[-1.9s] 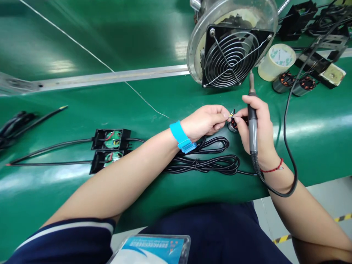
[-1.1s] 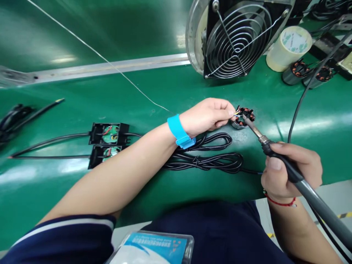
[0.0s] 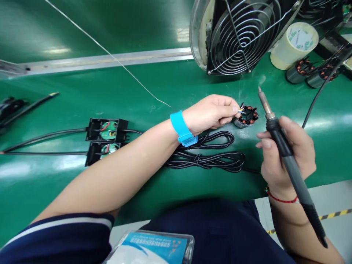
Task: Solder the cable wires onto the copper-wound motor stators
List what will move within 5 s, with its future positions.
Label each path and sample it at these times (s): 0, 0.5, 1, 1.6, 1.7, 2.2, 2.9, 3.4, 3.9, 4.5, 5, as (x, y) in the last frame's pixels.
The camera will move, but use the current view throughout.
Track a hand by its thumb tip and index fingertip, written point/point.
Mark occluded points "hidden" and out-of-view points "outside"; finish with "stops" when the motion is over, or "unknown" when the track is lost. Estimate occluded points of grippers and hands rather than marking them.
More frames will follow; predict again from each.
soldering iron: (287, 158) (267, 124) (270, 118) (273, 120) (268, 123) (271, 128) (274, 124) (279, 123) (269, 130) (284, 129) (274, 124)
copper-wound motor stator: (246, 117) (244, 117) (243, 120) (243, 120) (241, 120) (244, 133) (249, 138) (248, 135) (245, 135) (250, 134) (248, 130)
left hand: (241, 110)/(238, 116) (237, 110)/(238, 116) (239, 108)/(237, 114) (237, 110)/(237, 114) (238, 110)/(236, 113) (237, 116)/(237, 117) (252, 124)/(238, 120) (241, 116)/(237, 118) (241, 114)/(238, 118) (244, 115)/(239, 120) (243, 116)/(239, 120)
right hand: (261, 141)/(285, 117) (249, 125)/(251, 102) (246, 120)/(250, 93) (243, 122)/(256, 94) (243, 121)/(256, 94) (246, 119)/(252, 98) (245, 119)/(255, 93) (250, 116)/(262, 90) (247, 125)/(253, 103) (253, 122)/(271, 98) (248, 119)/(261, 94)

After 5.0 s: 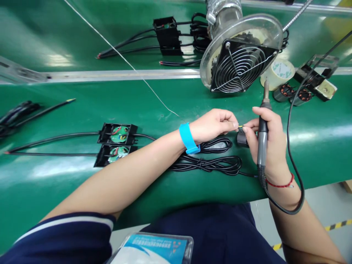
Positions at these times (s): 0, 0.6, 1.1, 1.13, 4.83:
soldering iron: (263, 133) (265, 136) (280, 134) (280, 134) (330, 129)
copper-wound motor stator: (243, 138) (242, 139) (216, 115) (211, 111) (192, 87)
coiled black cable with driver box: (212, 145) (212, 145) (182, 128) (178, 126) (158, 116)
coiled black cable with driver box: (203, 164) (203, 164) (203, 164) (203, 164) (197, 155)
left hand: (238, 126)/(236, 130) (238, 125)/(235, 129) (200, 97)/(200, 102) (195, 94)/(195, 98) (187, 161)/(189, 155)
right hand: (243, 129)/(252, 110) (243, 131)/(253, 111) (261, 128)/(276, 112) (262, 128)/(276, 112) (309, 129)/(313, 115)

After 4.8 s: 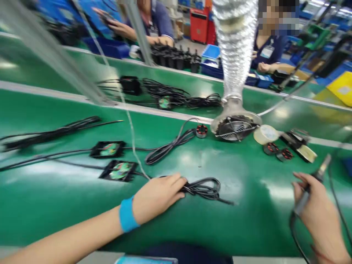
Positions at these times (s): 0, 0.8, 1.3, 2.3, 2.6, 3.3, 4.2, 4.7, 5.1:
soldering iron: (309, 189) (268, 152) (251, 183) (242, 177) (242, 176) (237, 177) (269, 182) (254, 189) (256, 195)
copper-wound motor stator: (271, 149) (269, 149) (234, 173) (232, 171) (231, 171) (228, 172) (239, 169) stops
coiled black cable with driver box: (190, 188) (190, 174) (191, 178) (191, 178) (191, 178) (191, 178) (171, 169) (199, 181) (202, 183)
left hand: (180, 191)/(183, 185) (195, 172)/(191, 182) (230, 160)/(224, 161) (227, 164)/(223, 166) (226, 158)/(220, 163) (228, 159)/(226, 165) (227, 185)/(226, 186) (231, 179)/(227, 181) (237, 184)/(224, 176)
right hand: (292, 185)/(294, 173) (259, 152)/(263, 146) (236, 181)/(245, 170) (227, 179)/(238, 162) (226, 180)/(237, 161) (224, 180)/(231, 160) (255, 172)/(266, 161) (236, 180)/(250, 165) (234, 185)/(249, 167)

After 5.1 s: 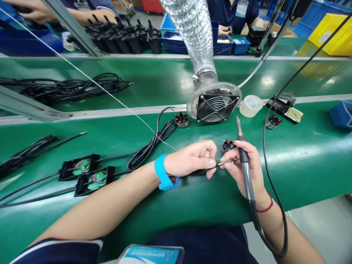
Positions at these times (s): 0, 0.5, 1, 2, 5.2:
soldering iron: (246, 169) (247, 170) (246, 164) (253, 156) hidden
coiled black cable with driver box: (193, 172) (194, 174) (161, 169) (143, 168) (156, 166)
left hand: (224, 164)/(212, 159) (225, 165)/(216, 161) (220, 153)/(214, 160) (219, 149)/(218, 152) (218, 144)/(217, 147)
right hand: (224, 165)/(234, 144) (225, 167)/(232, 148) (226, 160)/(235, 146) (233, 152)/(244, 138) unknown

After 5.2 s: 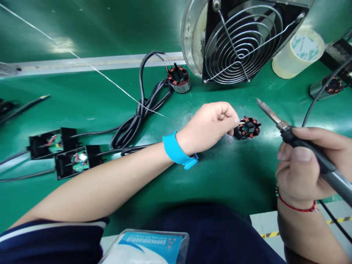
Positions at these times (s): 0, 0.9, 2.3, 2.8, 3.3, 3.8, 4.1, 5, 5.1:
soldering iron: hidden (269, 135) (277, 131) (263, 134) (263, 126) (296, 190) (288, 190) (285, 175) (292, 171)
coiled black cable with driver box: (149, 147) (151, 146) (142, 146) (138, 145) (135, 147) (141, 146) stops
left hand: (235, 121)/(235, 126) (235, 121)/(234, 124) (229, 118)/(232, 123) (224, 120)/(228, 123) (228, 122)/(231, 124) (226, 119)/(230, 124) stops

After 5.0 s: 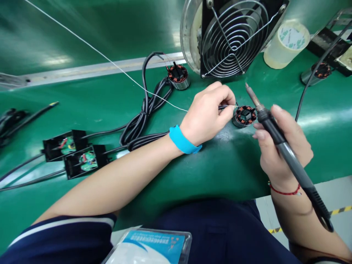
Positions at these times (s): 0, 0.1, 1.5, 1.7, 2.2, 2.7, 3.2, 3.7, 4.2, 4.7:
soldering iron: (283, 148) (289, 143) (263, 117) (263, 118) (258, 123) (271, 117) (254, 112) (259, 116) (259, 109) (261, 117)
copper-wound motor stator: (244, 117) (244, 117) (247, 109) (245, 110) (240, 110) (242, 108) (239, 109) (239, 109) stops
coiled black cable with driver box: (150, 139) (149, 140) (149, 141) (149, 141) (200, 134) (202, 134) (202, 132) (203, 130) (203, 131) (201, 133)
left hand: (227, 107)/(230, 112) (227, 107)/(230, 112) (234, 112)/(237, 117) (232, 112)/(235, 113) (231, 112)/(231, 115) (233, 112)/(231, 115) (229, 110)/(228, 114) (230, 111)/(229, 115) (228, 111)/(229, 114) (227, 113)/(229, 114)
right hand: (256, 133)/(274, 106) (262, 125)/(278, 94) (242, 116)/(249, 92) (243, 115)/(247, 94) (249, 115)/(244, 92) (244, 117)/(249, 93) (241, 113)/(233, 94) (244, 114)/(243, 90) (244, 113)/(242, 85) (241, 121)/(245, 91)

